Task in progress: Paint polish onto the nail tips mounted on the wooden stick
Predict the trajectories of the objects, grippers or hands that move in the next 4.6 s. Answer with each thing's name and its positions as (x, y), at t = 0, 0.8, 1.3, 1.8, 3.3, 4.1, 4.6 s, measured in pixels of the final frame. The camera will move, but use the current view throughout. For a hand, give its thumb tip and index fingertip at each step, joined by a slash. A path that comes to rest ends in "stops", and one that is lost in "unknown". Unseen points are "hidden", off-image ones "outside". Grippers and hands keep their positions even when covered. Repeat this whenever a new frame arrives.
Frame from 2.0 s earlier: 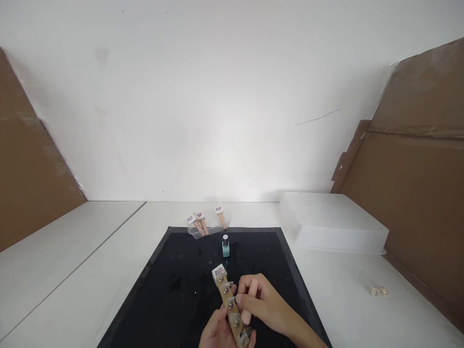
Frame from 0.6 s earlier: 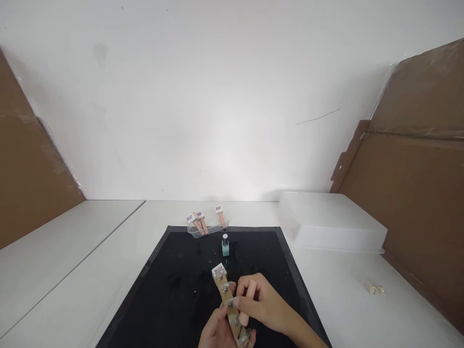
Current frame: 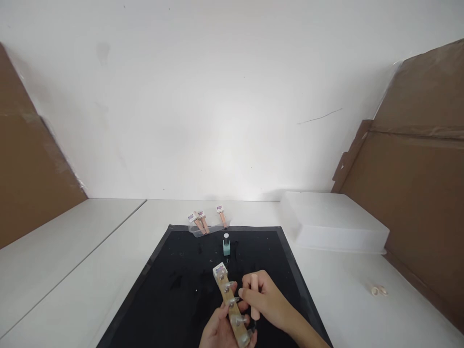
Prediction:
right hand: (236, 290)/(251, 304) (233, 301)/(244, 311) (238, 290)/(252, 302) (233, 302)/(244, 314) (241, 295)/(249, 305) (233, 300)/(242, 311) (236, 304)/(245, 314)

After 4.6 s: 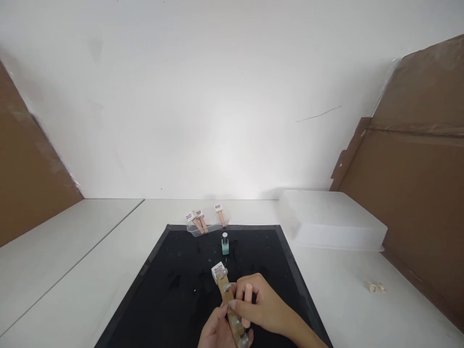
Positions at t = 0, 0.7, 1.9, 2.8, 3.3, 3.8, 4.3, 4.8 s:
right hand: (235, 305)/(244, 314) (236, 299)/(246, 309) (241, 306)/(252, 311) (232, 317)/(239, 323) (241, 305)/(250, 312) (231, 306)/(238, 316) (239, 304)/(243, 315) (236, 297)/(244, 311)

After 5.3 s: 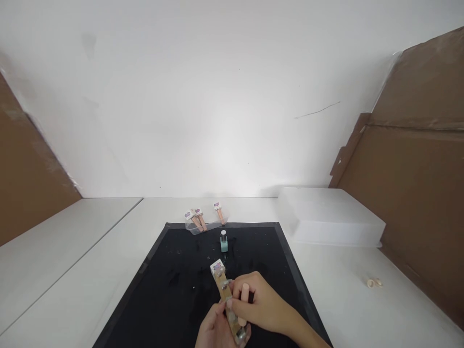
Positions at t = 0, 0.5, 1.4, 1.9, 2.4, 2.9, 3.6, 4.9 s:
wooden stick with nail tips: (230, 305) (230, 306) (229, 306) (229, 302) (233, 300) (233, 301) (219, 301) (217, 302)
pink-handled nail polish brush: (244, 305) (248, 297) (248, 300) (246, 274) (254, 268) (266, 260) (267, 268) (255, 283)
left hand: (229, 298)/(233, 296) (230, 298)/(235, 285) (229, 297)/(232, 296) (227, 298)/(231, 285) (228, 304)/(229, 284) (231, 309)/(227, 286) (224, 309)/(215, 287) (225, 304)/(217, 290)
right hand: (233, 304)/(240, 314) (235, 294)/(244, 306) (233, 296)/(242, 310) (241, 274)/(244, 283) (255, 257)/(253, 269) (267, 246)/(267, 261) (267, 254)/(268, 265) (250, 274)/(254, 288)

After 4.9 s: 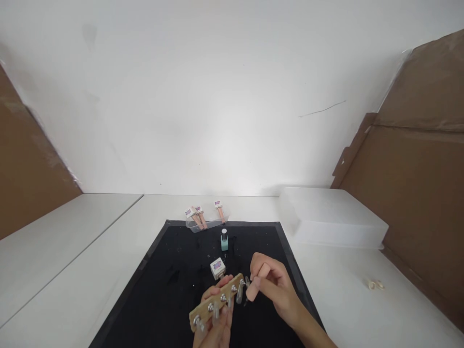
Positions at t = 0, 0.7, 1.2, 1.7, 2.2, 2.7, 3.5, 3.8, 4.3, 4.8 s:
wooden stick with nail tips: (217, 302) (219, 301) (213, 294) (181, 294) (183, 292) (185, 292) (188, 291) stops
pink-handled nail polish brush: (257, 283) (253, 279) (266, 256) (244, 272) (236, 285) (232, 285) (231, 287) (231, 286) (231, 287) (235, 283)
left hand: (225, 304)/(217, 290) (226, 304)/(218, 289) (217, 300)/(209, 281) (181, 291)/(179, 275) (182, 291)/(182, 275) (184, 291)/(180, 275) (186, 291)/(184, 273) stops
right hand: (252, 274)/(256, 289) (248, 271)/(253, 285) (268, 243)/(263, 251) (237, 266)/(251, 270) (232, 282)/(245, 288) (229, 282)/(242, 289) (228, 284)/(231, 288) (227, 283)/(230, 287) (227, 284)/(230, 289) (228, 279)/(235, 283)

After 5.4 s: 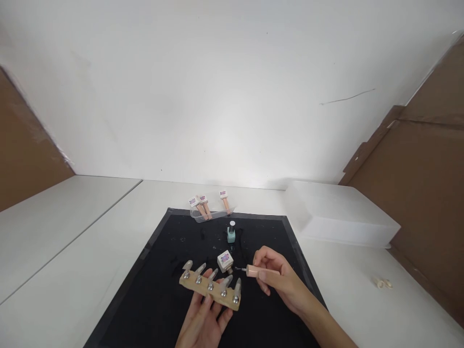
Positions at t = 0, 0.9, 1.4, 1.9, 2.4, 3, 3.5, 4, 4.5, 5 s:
wooden stick with nail tips: (210, 289) (208, 288) (208, 288) (208, 290) (209, 291) (209, 292) (210, 296) (210, 296) (211, 298) (215, 301)
pink-handled nail polish brush: (258, 273) (261, 278) (260, 283) (262, 267) (263, 279) (266, 272) (264, 269) (263, 281) (267, 271) (263, 275)
left hand: (205, 288)/(203, 267) (205, 286)/(200, 268) (204, 286)/(199, 268) (204, 288)/(200, 267) (206, 291)/(199, 267) (206, 295)/(201, 269) (209, 300)/(205, 274) (211, 301)/(206, 275) (210, 303)/(209, 276) (217, 306)/(213, 279)
right hand: (258, 272)/(258, 270) (256, 287)/(259, 278) (258, 290)/(259, 280) (260, 270)/(262, 268) (260, 287)/(261, 280) (265, 276)/(265, 273) (261, 274)/(262, 270) (264, 288)/(263, 283) (266, 275)/(267, 272) (263, 282)/(261, 276)

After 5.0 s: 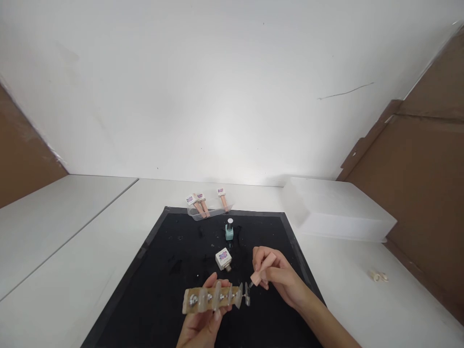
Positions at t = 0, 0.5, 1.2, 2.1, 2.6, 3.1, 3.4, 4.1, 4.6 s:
left hand: (214, 304)/(210, 277) (215, 302)/(212, 278) (221, 307)/(216, 282) (217, 299)/(214, 276) (218, 297)/(214, 274) (218, 299)/(215, 276) (218, 297)/(214, 276) stops
right hand: (261, 278)/(260, 273) (262, 273)/(263, 271) (260, 271)/(257, 266) (248, 265)/(255, 270) (247, 266)/(254, 272) (248, 266)/(263, 280) (249, 267)/(263, 281) (252, 268)/(264, 285) (253, 280)/(263, 292)

